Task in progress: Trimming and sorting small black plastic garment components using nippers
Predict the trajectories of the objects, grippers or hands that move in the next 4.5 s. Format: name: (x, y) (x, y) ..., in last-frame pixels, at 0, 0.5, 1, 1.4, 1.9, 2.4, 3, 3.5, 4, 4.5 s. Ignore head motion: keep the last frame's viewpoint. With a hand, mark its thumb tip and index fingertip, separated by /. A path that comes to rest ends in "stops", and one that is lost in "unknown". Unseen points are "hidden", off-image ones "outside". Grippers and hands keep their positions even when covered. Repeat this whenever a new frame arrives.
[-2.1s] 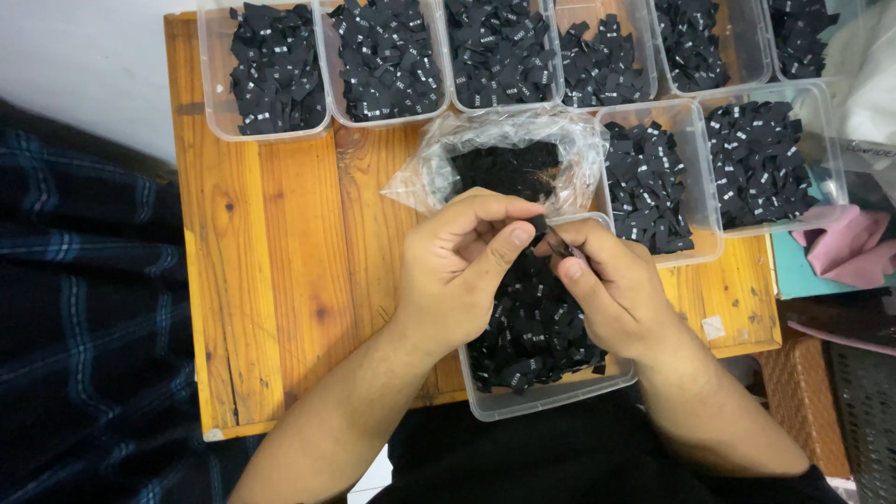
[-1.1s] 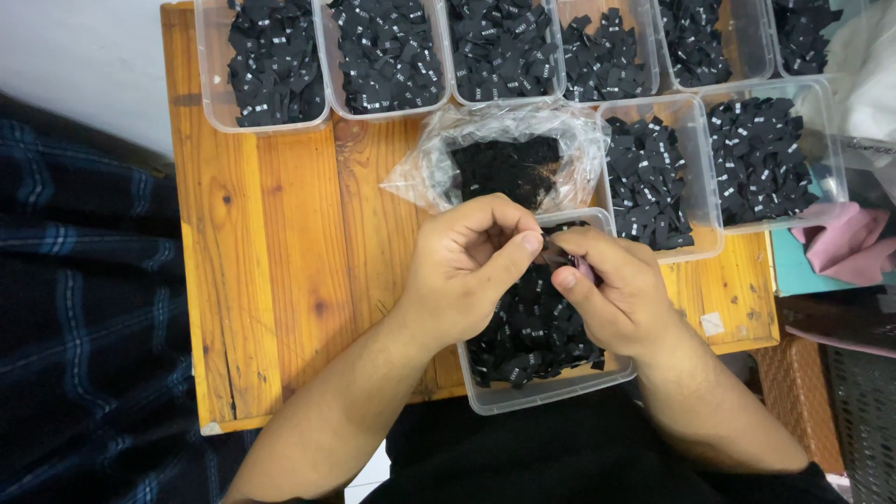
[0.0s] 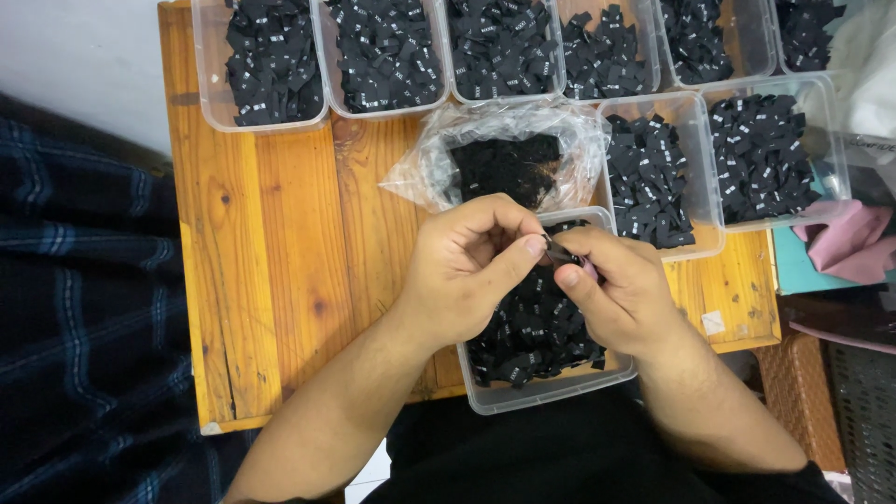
pink-handled thread nippers: (573, 259) (573, 257) (577, 245) (574, 248) (575, 248) (576, 250) (577, 244) stops
small black garment label: (546, 242) (547, 240) (542, 226) (545, 233) (551, 238) (551, 237) (550, 231) (541, 222) (547, 227) (547, 228)
left hand: (542, 237)/(543, 240) (544, 238)/(546, 241) (537, 219)/(538, 217) (545, 230)/(543, 230) (549, 233)/(550, 240) (548, 236)/(550, 242) (545, 228)/(547, 235) (534, 212)/(538, 219) (545, 222)/(546, 226) (546, 222)/(547, 226)
right hand: (562, 259)/(553, 262) (560, 255)/(551, 266) (566, 241)/(547, 248) (565, 249)/(554, 255) (564, 245)/(553, 251) (559, 246)/(551, 252) (562, 236)/(550, 250) stops

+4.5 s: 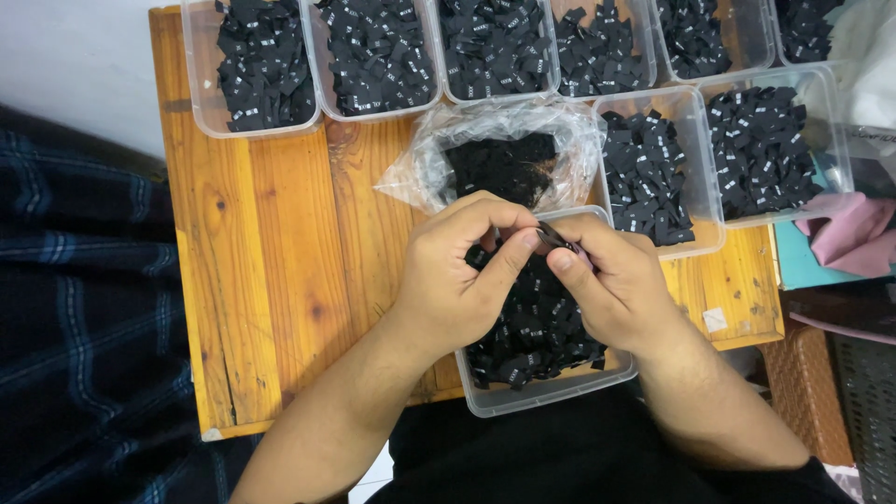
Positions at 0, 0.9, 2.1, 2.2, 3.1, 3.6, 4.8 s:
pink-handled thread nippers: (567, 244) (570, 247) (572, 232) (571, 232) (575, 229) (594, 237) (584, 254)
small black garment label: (539, 231) (538, 233) (540, 227) (538, 227) (515, 209) (544, 211) hidden
left hand: (537, 225)/(538, 229) (538, 225)/(539, 229) (534, 218)/(536, 221) (533, 218)/(535, 222) (494, 215)/(517, 175) (524, 225)/(523, 191) (355, 109)/(345, 98)
right hand: (551, 241)/(542, 250) (550, 243)/(541, 252) (568, 229)/(546, 240) (567, 231)/(544, 239) (563, 228)/(542, 224) (557, 232)/(560, 214) (538, 250)/(535, 243)

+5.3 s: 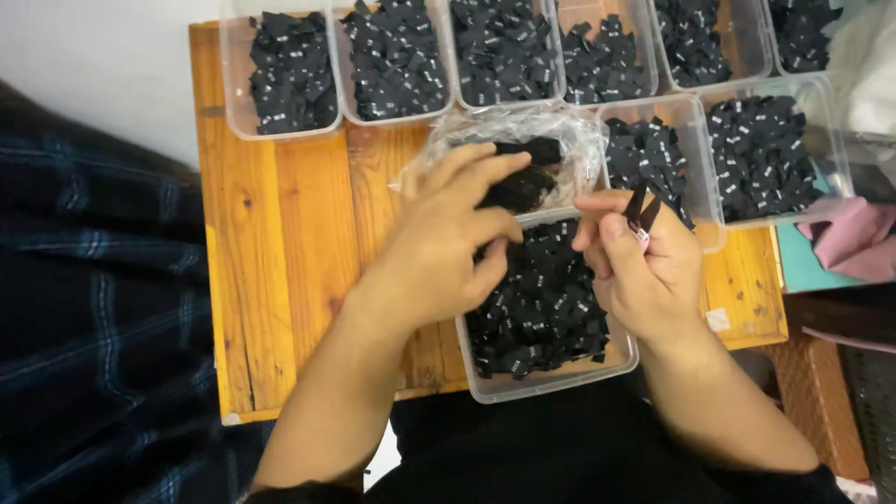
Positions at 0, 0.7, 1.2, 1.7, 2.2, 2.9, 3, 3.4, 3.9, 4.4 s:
pink-handled thread nippers: (640, 227) (623, 233) (611, 236) (612, 248) (616, 238) (615, 239) stops
left hand: (507, 244)/(513, 247) (484, 254)/(493, 255) (540, 249)/(539, 251) (545, 245)/(551, 241) (552, 256)/(552, 233) (566, 263)/(558, 234) (556, 249)/(554, 234) (548, 242)/(552, 236) (556, 247)/(552, 233) (549, 245)/(548, 225)
right hand: (611, 218)/(581, 204) (594, 227)/(572, 210) (572, 234)/(566, 216) (562, 250)/(569, 245) (581, 237)/(583, 239) (576, 240)/(577, 239) (576, 239)/(577, 239) (576, 250)/(573, 244) (573, 248)/(578, 245) (563, 250)/(575, 245)

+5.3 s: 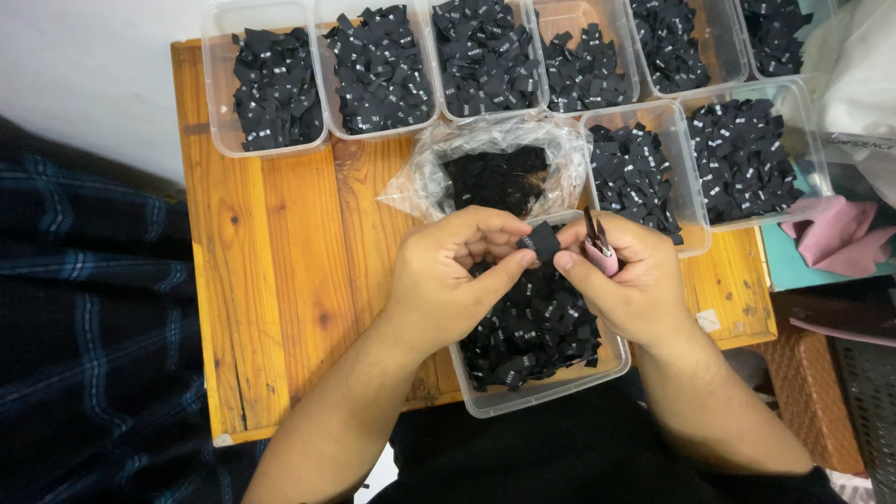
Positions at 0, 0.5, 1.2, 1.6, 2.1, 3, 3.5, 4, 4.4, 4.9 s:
right hand: (557, 257)/(557, 248) (552, 257)/(557, 252) (552, 253)/(562, 249) (553, 251)/(559, 252) (546, 260)/(554, 225) (557, 254)/(562, 247) (557, 253)/(564, 248) (556, 250)/(561, 245) (555, 253)/(560, 246) (554, 250)/(562, 239)

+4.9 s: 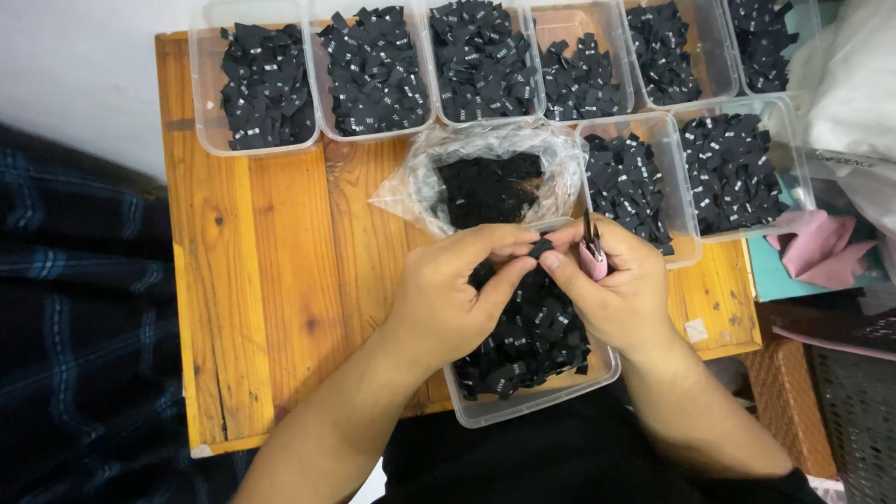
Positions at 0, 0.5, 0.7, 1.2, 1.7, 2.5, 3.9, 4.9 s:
left hand: (533, 255)/(539, 236) (533, 254)/(536, 242) (533, 254)/(542, 244) (537, 258)/(540, 255) (529, 254)/(540, 250) (526, 252)/(541, 245) (530, 260)/(536, 262) (532, 259)/(536, 259)
right hand: (548, 257)/(556, 246) (554, 259)/(559, 252) (552, 261)/(559, 256) (551, 260)/(558, 255) (550, 258)/(556, 256) (541, 265)/(549, 265) (549, 260)/(554, 249) (542, 265)/(550, 262)

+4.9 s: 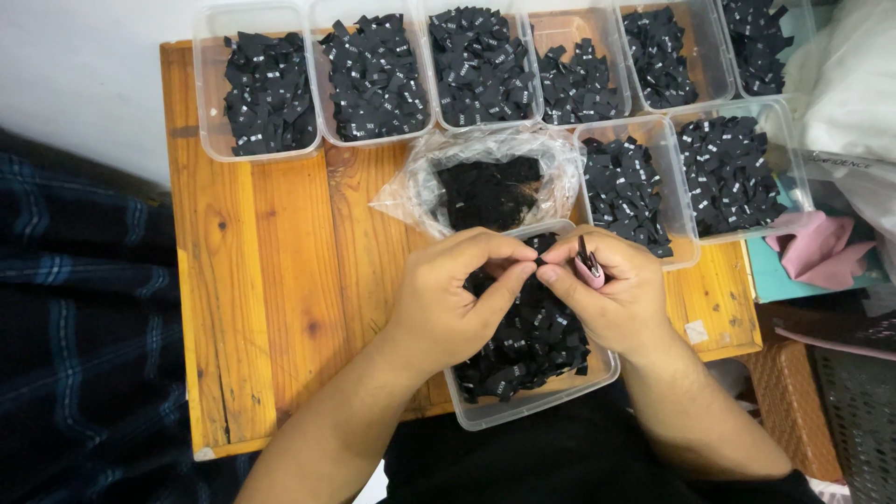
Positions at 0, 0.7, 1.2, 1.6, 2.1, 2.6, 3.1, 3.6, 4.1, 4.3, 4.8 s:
small black garment label: (539, 259) (540, 258) (538, 260) (541, 260) (545, 259) (545, 262) (544, 268) (545, 273) (544, 276) (544, 276) (537, 271)

